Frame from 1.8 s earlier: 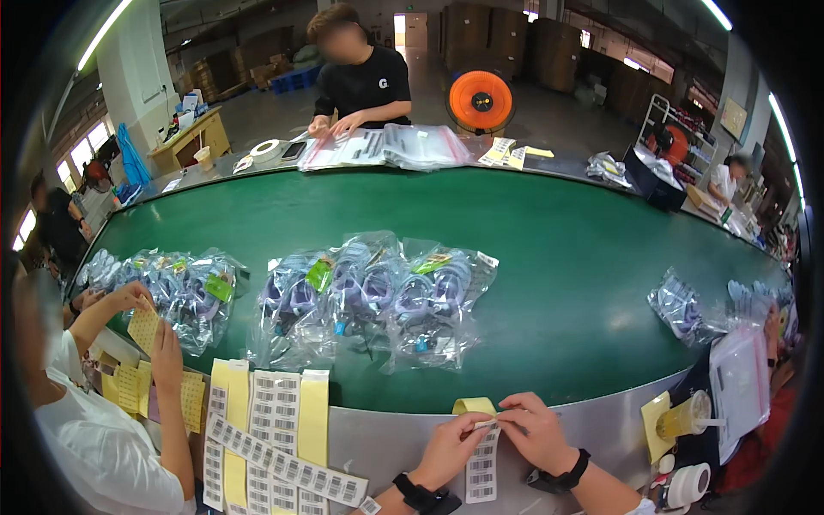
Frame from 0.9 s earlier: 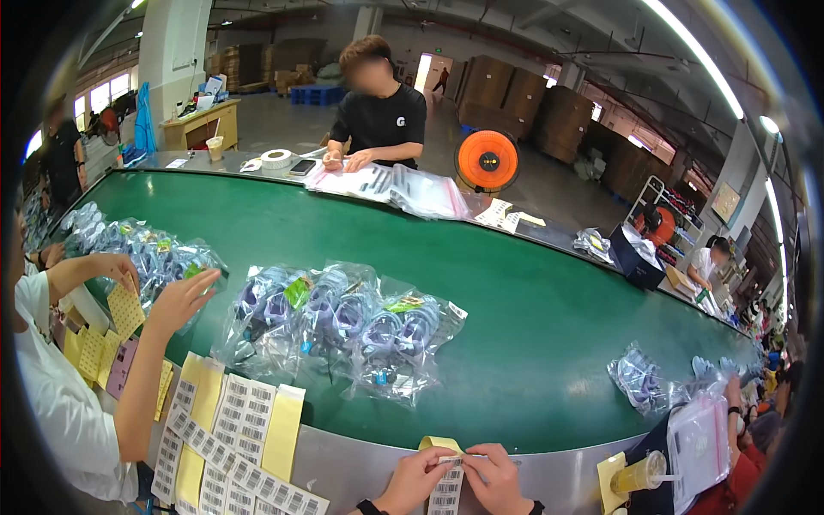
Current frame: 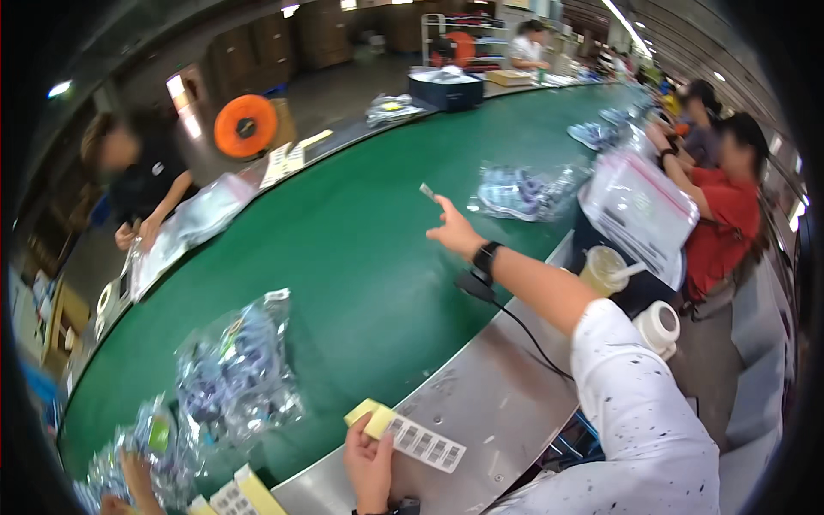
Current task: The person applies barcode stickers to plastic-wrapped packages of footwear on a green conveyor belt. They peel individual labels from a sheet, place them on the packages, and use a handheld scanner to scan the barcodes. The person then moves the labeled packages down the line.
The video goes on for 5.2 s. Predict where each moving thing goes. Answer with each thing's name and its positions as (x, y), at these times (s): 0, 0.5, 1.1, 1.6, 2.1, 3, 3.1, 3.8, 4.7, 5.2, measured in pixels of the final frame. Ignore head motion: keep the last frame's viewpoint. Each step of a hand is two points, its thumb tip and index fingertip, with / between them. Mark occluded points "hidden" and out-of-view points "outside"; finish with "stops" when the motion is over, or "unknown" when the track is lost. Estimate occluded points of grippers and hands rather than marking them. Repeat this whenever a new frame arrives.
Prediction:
bagged pair of blue shoes: (518, 193) (512, 202) (296, 338) (302, 343) (300, 341) (270, 350) (268, 339) (248, 368) stops
white barcode sticker: (426, 191) (368, 240) (283, 321) (304, 246) (327, 258) (246, 302) stops
left hand: (393, 438)/(372, 415) (395, 430)/(382, 413) (406, 425)/(392, 408) (405, 427)/(391, 410) (406, 427)/(393, 409) (390, 426)/(383, 414) (387, 423)/(381, 411) (392, 414)/(383, 398) (392, 418)/(388, 409) (396, 425)/(374, 407)
right hand: (431, 232)/(436, 197) (505, 212)/(495, 186) (331, 364)/(306, 318) (310, 279)/(319, 244) (337, 254)/(337, 255) (313, 377)/(288, 364) (318, 366)/(289, 351) (405, 406)/(408, 410) (403, 407)/(402, 403) (403, 411)/(401, 406)

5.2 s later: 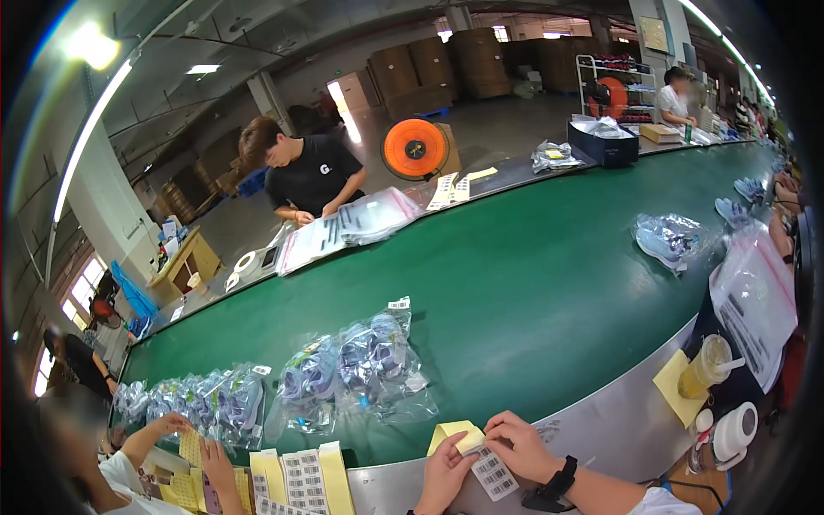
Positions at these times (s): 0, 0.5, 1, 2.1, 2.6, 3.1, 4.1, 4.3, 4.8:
bagged pair of blue shoes: (672, 241) (672, 241) (672, 241) (651, 242) (527, 304) (460, 350) (460, 350) (438, 362) (388, 350)
white barcode sticker: (479, 451) (498, 413) (521, 356) (644, 230) (460, 274) (533, 257) (489, 308) (478, 313) (411, 309)
left hand: (476, 455)/(465, 433) (477, 452)/(467, 431) (464, 448)/(461, 433) (465, 451)/(464, 438) (474, 450)/(474, 437) (494, 452)/(494, 451) (491, 453)/(492, 448) (489, 460)/(491, 457) (466, 441)/(470, 434)
right hand: (488, 444)/(489, 440) (514, 409)/(512, 409) (512, 409)/(525, 371) (650, 257)/(645, 237) (481, 322)/(469, 279) (531, 282)/(535, 266) (505, 303)/(515, 296) (478, 326)/(492, 330) (459, 369)/(454, 366)

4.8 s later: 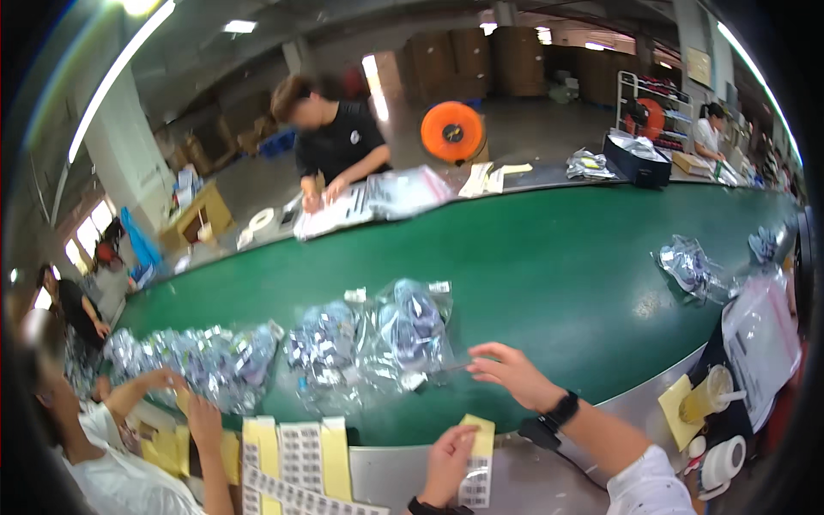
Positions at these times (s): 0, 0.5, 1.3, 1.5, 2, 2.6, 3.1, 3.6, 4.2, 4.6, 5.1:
barcode label strip with yellow backing: (478, 456) (493, 441) (491, 442) (493, 442) (486, 435) (488, 430) (495, 429) (501, 434) (515, 441) stops
bagged pair of blue shoes: (689, 268) (689, 268) (689, 268) (689, 268) (689, 268) (689, 268) (681, 270) (620, 294) (522, 335) stops
white barcode sticker: hidden hidden (497, 424) (501, 425) (506, 428) (606, 285) hidden hidden (585, 272) (573, 279) (553, 296)
left hand: (470, 436)/(475, 429) (485, 436)/(492, 423) (493, 446)/(493, 431) (494, 445)/(494, 434) (491, 449)/(481, 424) (483, 450)/(468, 424) (494, 450)/(485, 425) (501, 437)/(502, 426) (509, 441)/(510, 430) stops
right hand: (477, 360)/(471, 356) (511, 431)/(511, 437) (508, 433)/(510, 432) (511, 434)/(509, 431) (506, 434)/(508, 431) (606, 292)/(604, 287) (685, 293)/(683, 272) (574, 300)/(573, 268) (570, 280)/(584, 273) (555, 306)/(570, 283) (554, 292)/(556, 294)

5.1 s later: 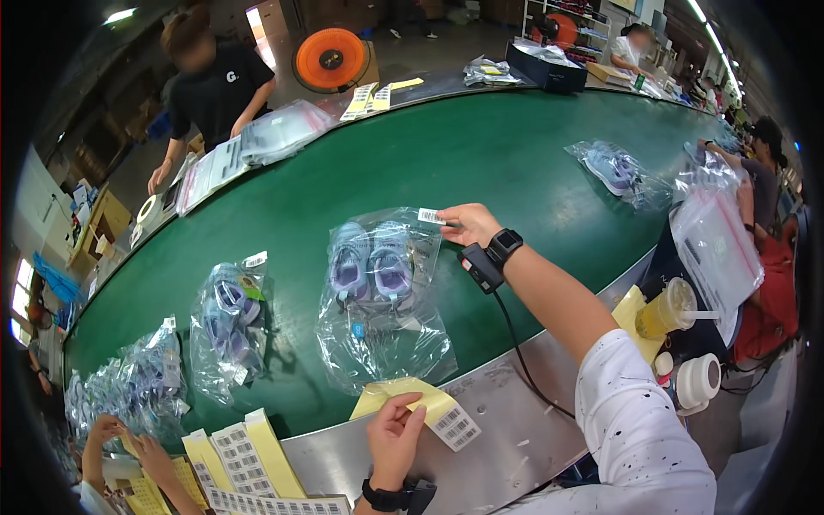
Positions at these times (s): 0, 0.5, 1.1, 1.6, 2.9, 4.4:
barcode label strip with yellow backing: (430, 407) (428, 406) (434, 402) (415, 398) (414, 396) (428, 391)
bagged pair of blue shoes: (379, 286) (366, 290) (336, 293) (260, 293) stops
white barcode sticker: (431, 216) (414, 225) (285, 236) stops
white barcode sticker: hidden hidden hidden hidden (420, 410) (436, 175)
left hand: (421, 410)/(418, 395) (422, 411)/(418, 396) (427, 403)/(425, 391) (390, 396)/(390, 384) (428, 413)/(411, 384) (447, 409)/(440, 388)
right hand: (438, 211)/(441, 213) (425, 223)/(427, 221) (368, 280)/(387, 273) (438, 396)/(444, 400) (435, 401)/(438, 399) (433, 205)/(446, 180)

